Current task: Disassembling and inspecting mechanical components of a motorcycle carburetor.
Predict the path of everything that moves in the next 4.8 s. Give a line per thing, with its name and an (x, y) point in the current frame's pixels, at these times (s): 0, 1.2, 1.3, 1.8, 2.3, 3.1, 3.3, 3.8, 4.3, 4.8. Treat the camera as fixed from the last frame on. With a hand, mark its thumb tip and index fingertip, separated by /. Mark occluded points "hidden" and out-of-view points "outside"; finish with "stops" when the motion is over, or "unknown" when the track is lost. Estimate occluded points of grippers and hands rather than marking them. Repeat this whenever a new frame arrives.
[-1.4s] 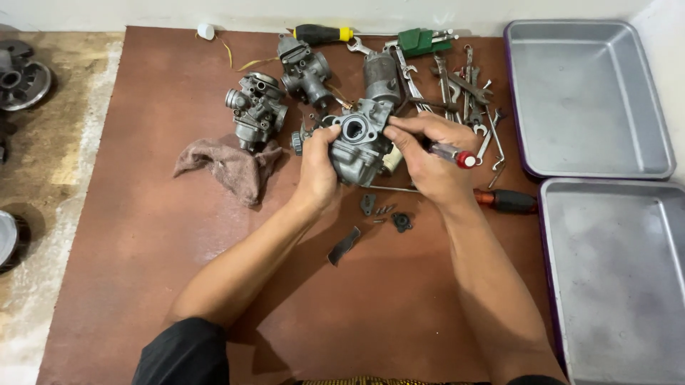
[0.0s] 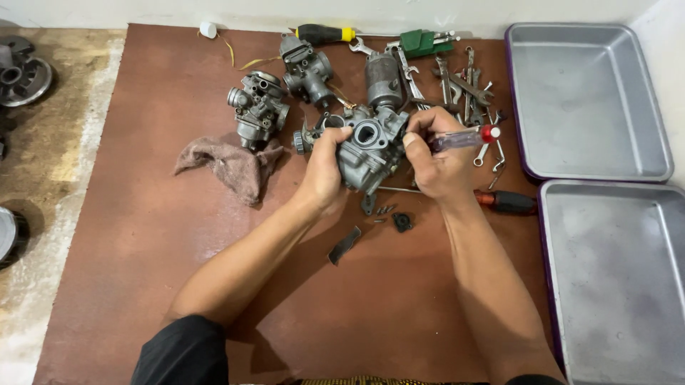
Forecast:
grey metal carburetor body: (370, 150) (371, 149) (368, 148) (370, 148) (374, 151) (366, 145) (363, 143) (361, 143) (354, 139) (356, 139)
clear-handled screwdriver with red cap: (462, 139) (478, 128) (467, 133) (470, 137) (485, 127) (474, 145) (471, 148) (466, 152) (508, 127) (400, 175)
small round black rubber diaphragm: hidden hidden (398, 125) (404, 126) (410, 129) (407, 121) (403, 122) (401, 125) (424, 129) (403, 202)
left hand: (349, 115)/(356, 138) (346, 122)/(364, 142) (344, 120)/(362, 140) (346, 122)/(363, 141) (346, 124)/(366, 143) (336, 115)/(354, 133) (334, 110)/(349, 129) (331, 106)/(346, 127) (325, 112)/(345, 128) (328, 111)/(346, 128)
right hand: (406, 134)/(405, 136) (409, 133)/(411, 129) (397, 137)/(409, 127) (407, 134)/(414, 131) (415, 130)/(423, 127) (406, 126)/(420, 131) (403, 126)/(415, 131) (400, 133)/(415, 142) (425, 136)/(434, 131) (406, 199)/(412, 203)

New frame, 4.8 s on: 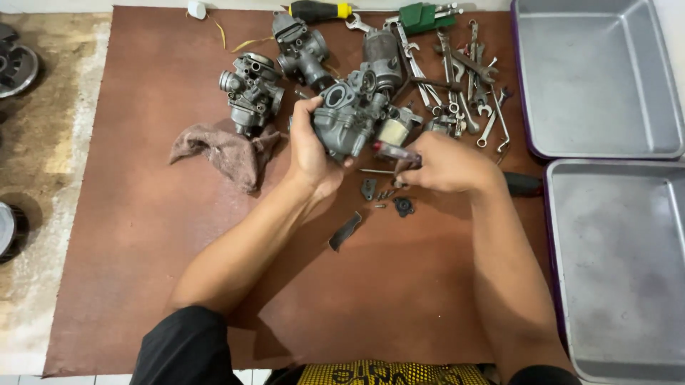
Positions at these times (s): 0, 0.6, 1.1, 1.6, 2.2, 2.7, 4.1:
grey metal carburetor body: (349, 115) (348, 114) (370, 129) (369, 137) (371, 137) (366, 138) (374, 141)
clear-handled screwdriver with red cap: (397, 153) (395, 153) (445, 71) (437, 79) (439, 76) (440, 75) (422, 79)
small round black rubber diaphragm: (399, 182) (380, 187) stops
left hand: (317, 85)/(338, 104) (318, 85)/(339, 103) (342, 98)/(359, 118) (350, 102)/(365, 126) (349, 103)/(364, 127) (349, 100)/(377, 127) (361, 114)/(368, 138)
right hand: (404, 178)/(410, 182) (410, 177)/(415, 180) (425, 103)/(416, 86) (413, 108)/(411, 96) (421, 108)/(415, 95) (421, 111)/(412, 98) (408, 119)/(406, 100)

